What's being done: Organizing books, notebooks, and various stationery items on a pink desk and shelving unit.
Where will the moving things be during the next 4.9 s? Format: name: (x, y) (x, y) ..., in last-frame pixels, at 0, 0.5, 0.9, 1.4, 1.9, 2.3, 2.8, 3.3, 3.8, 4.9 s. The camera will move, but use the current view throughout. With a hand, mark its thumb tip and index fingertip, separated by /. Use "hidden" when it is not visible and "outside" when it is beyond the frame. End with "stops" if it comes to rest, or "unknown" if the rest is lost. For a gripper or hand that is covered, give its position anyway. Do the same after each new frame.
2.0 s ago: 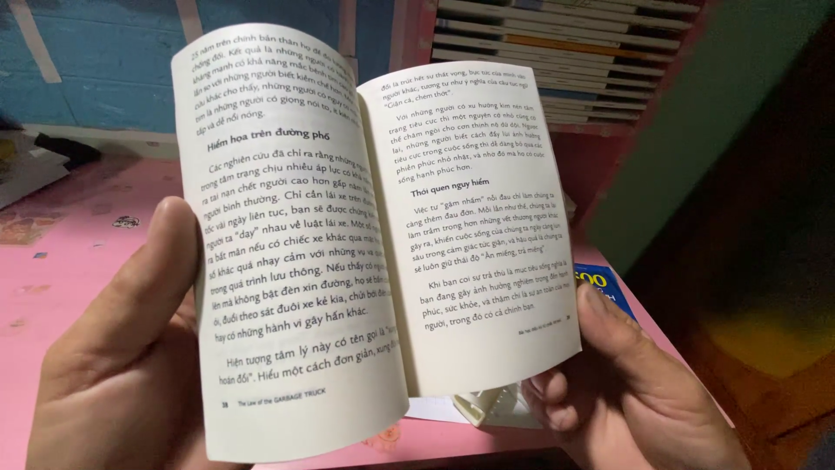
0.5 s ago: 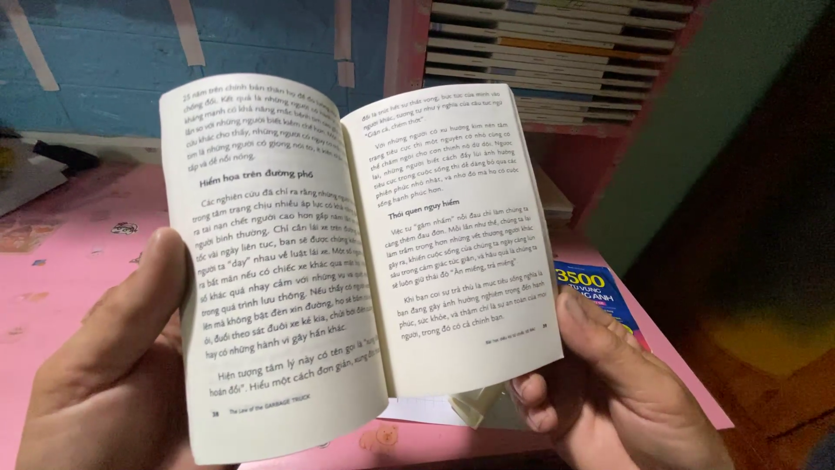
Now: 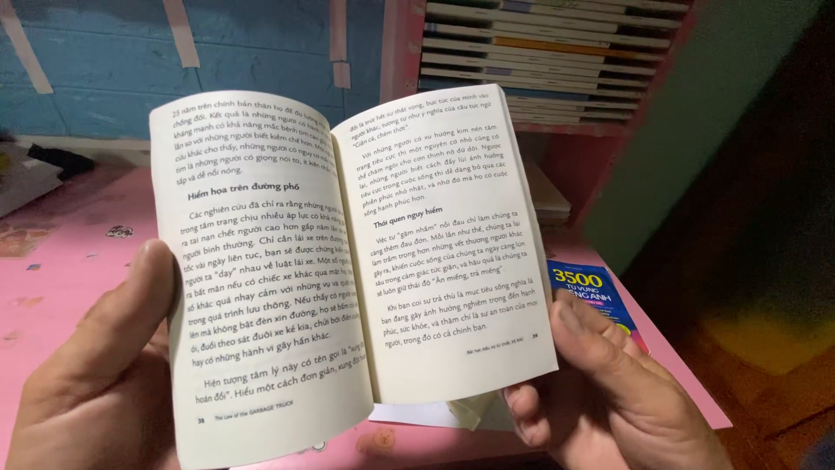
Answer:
yellow paperback book: (350, 261) (353, 261) (365, 262) (357, 265) (357, 259) (369, 269) (368, 280) (375, 282) (398, 310) (340, 153)
left hand: (141, 263)/(245, 230) (150, 259)/(246, 228) (168, 257)/(270, 226) (162, 258)/(267, 224) (163, 268)/(254, 239) (186, 279)/(270, 249) (197, 277)/(274, 254) (223, 273)/(298, 243) (335, 307)/(356, 313) (335, 169)/(336, 173)
right hand: (562, 318)/(506, 285) (558, 321)/(503, 290) (561, 315)/(505, 282) (561, 311)/(499, 284) (558, 318)/(511, 285) (555, 319)/(519, 291) (547, 321)/(507, 279) (536, 330)/(498, 288) (501, 348)/(458, 325) (617, 313)/(644, 277)

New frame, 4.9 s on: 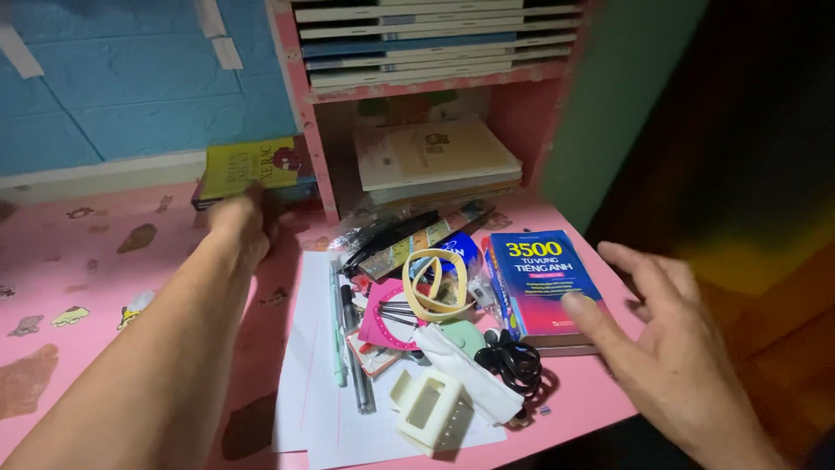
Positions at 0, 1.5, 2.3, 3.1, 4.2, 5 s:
yellow paperback book: (254, 166) (177, 219) stops
blue and pink 3500 vocabulary book: (544, 283) (550, 292) (559, 298) (636, 286) (392, 366) (226, 163)
left hand: (252, 186)/(256, 189) (524, 390)/(523, 354) (499, 389)/(497, 330) (596, 387)/(546, 313) (299, 317)/(332, 307) (181, 166)/(191, 170)
right hand: (577, 309)/(602, 258) (559, 327)/(581, 284) (528, 346)/(608, 275) (731, 317)/(664, 290) (520, 350)/(470, 338) (590, 296)/(581, 263)

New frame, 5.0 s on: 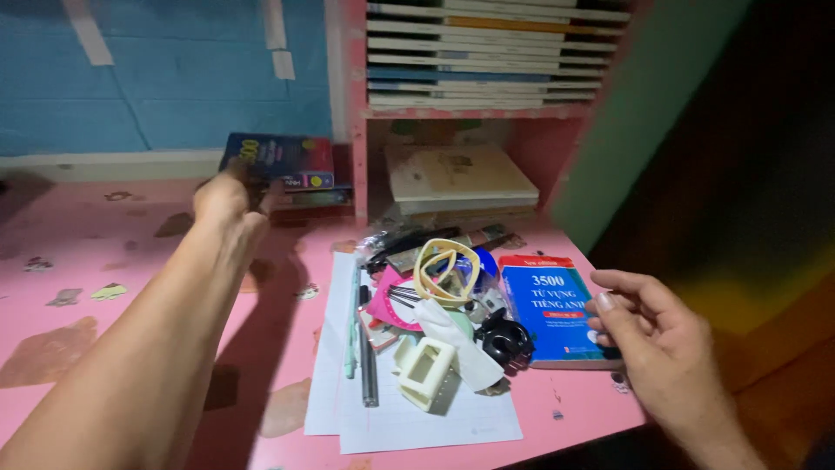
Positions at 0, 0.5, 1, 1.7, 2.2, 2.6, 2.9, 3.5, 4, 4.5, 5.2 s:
blue and pink 3500 vocabulary book: (279, 158) (306, 164) (305, 160) (297, 174) stops
blue 3500 vocabulary book with red stripe: (555, 308) (555, 308) (555, 308) (566, 317) (608, 324) (653, 288) (592, 288) (452, 272) (410, 277) (440, 289) (406, 317)
left hand: (237, 157)/(244, 161) (286, 171)/(259, 173) (280, 173)/(256, 175) (316, 323)/(300, 296) (405, 332)/(401, 290) (561, 326)/(543, 280) (525, 295)/(521, 260) (408, 289)/(438, 295) (394, 284)/(433, 277) (379, 274)/(426, 268) (343, 321)/(353, 317)
right hand: (606, 309)/(599, 280) (595, 323)/(605, 296) (569, 335)/(608, 300) (576, 344)/(606, 331) (645, 341)/(643, 329) (708, 320)/(681, 300) (666, 308)/(635, 283) (537, 299)/(482, 281) (519, 303)/(488, 284) (516, 295)/(452, 294) (511, 340)/(481, 323)

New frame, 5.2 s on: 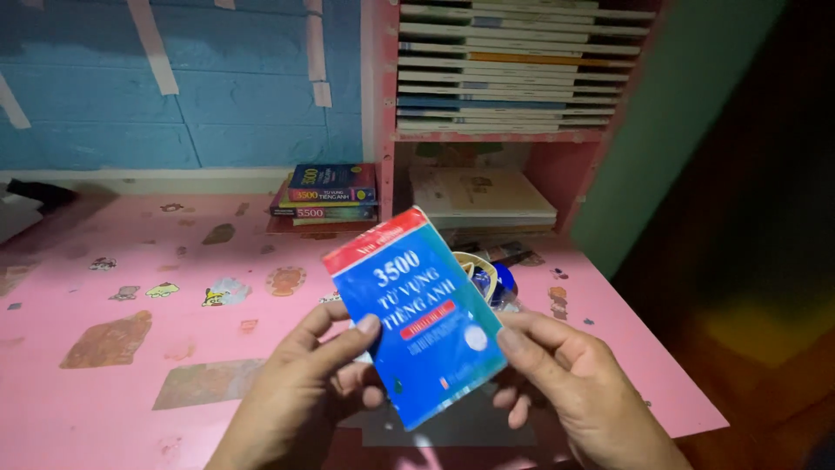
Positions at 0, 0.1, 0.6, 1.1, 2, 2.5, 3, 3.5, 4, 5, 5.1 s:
blue 3500 vocabulary book with red stripe: (417, 316) (387, 292) (307, 172) (315, 181) (323, 172) stops
black claw hair clip: (513, 348) (513, 348) (513, 348) (513, 348) (513, 348) (518, 347) (563, 329) (601, 320) stops
cream rectangular claw clip: (439, 374) (439, 374) (439, 374) (439, 374) (439, 374) (449, 376) (434, 370) (571, 352) stops
left hand: (361, 318)/(370, 315) (337, 301)/(347, 301) (297, 182)/(302, 185) (323, 187)/(258, 178) (348, 265)/(325, 244) (479, 403)/(427, 339) (450, 381)/(430, 348) (573, 365)/(579, 331) (498, 328)/(506, 271) (458, 273)/(443, 257) (468, 268)/(456, 259)
right hand: (513, 340)/(487, 327) (536, 332)/(506, 313) (619, 340)/(609, 319) (602, 340)/(595, 326) (605, 335)/(600, 329) (526, 366)/(518, 313) (557, 358)/(563, 300) (596, 334)/(613, 294) (599, 328)/(611, 291) (599, 324)/(611, 298) (599, 325)/(611, 298)

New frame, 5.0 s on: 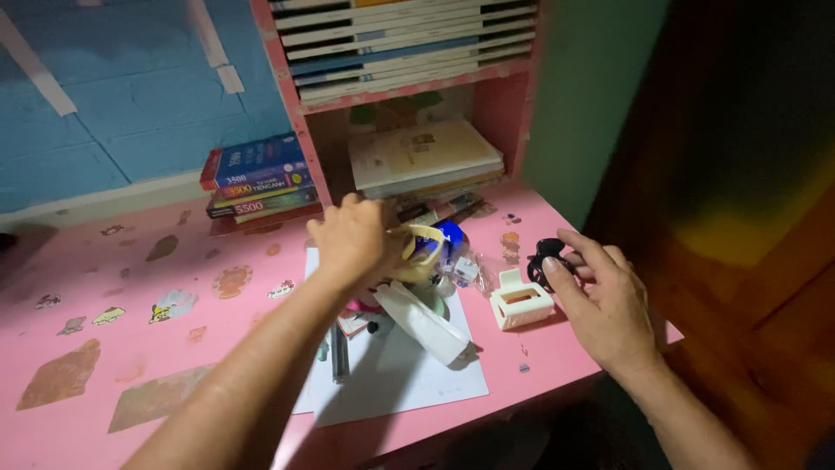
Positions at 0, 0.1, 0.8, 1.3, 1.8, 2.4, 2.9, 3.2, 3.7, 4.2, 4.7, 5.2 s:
pale yellow looped hair clip: (417, 252) (427, 249) (469, 260) stops
long black hair clip: (377, 229) (377, 229) (377, 229) (377, 229) (383, 224) (333, 175) (300, 193) (304, 207) (367, 222) (347, 237) stops
clear plastic bag with black item: hidden hidden (351, 211) (345, 219) (327, 232) (301, 250) hidden hidden hidden (320, 241) (301, 236) (345, 231)
left hand: (403, 241)/(387, 227) (412, 234)/(400, 226) (369, 221)/(351, 207) (337, 227)/(324, 224) (370, 228)/(351, 221) (324, 180)/(325, 179) (301, 204)/(307, 208) (314, 208)/(315, 215) (351, 226)/(357, 220) (298, 239)/(288, 239) (274, 242)/(279, 246) (319, 229)/(318, 229)

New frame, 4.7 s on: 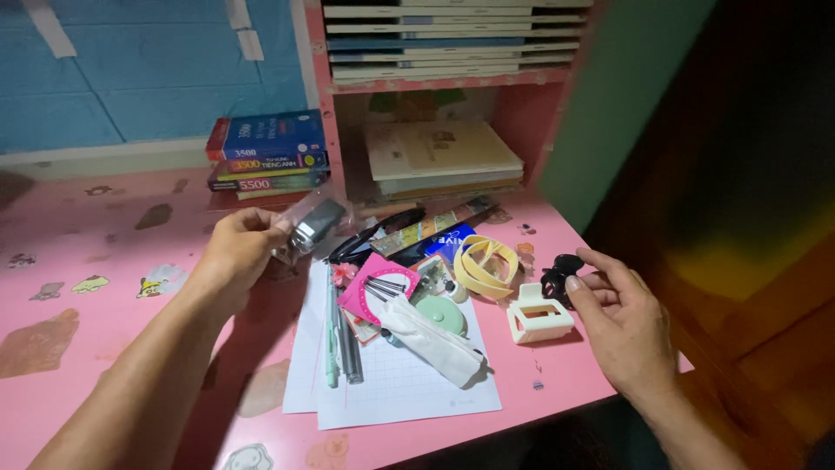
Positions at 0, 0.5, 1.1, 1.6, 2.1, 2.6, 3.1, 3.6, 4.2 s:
clear plastic bag with black item: (314, 222) (360, 222) (357, 232) stops
folded white tissue: (432, 341) (432, 341) (432, 341) (472, 387) (453, 415) (542, 261) (496, 230) (506, 236) (506, 236)
pink card of bobby pins: (378, 289) (378, 289) (391, 284) (388, 291) (385, 288) (352, 273) (363, 262) (373, 269) (373, 269)
left hand: (286, 225)/(290, 230) (333, 216)/(331, 217) (419, 335)/(354, 266) (414, 332)/(354, 274) (396, 316)/(371, 293) (350, 298)/(332, 286) (368, 291)/(345, 272) (419, 350)/(395, 316) (444, 335)/(422, 297)
right hand: (576, 292)/(581, 257) (574, 289)/(579, 256) (580, 291)/(587, 259) (491, 452)/(478, 390) (505, 438)/(493, 423) (567, 297)/(558, 280) (532, 232)/(524, 220) (559, 403)/(554, 371) (486, 339)/(475, 316)

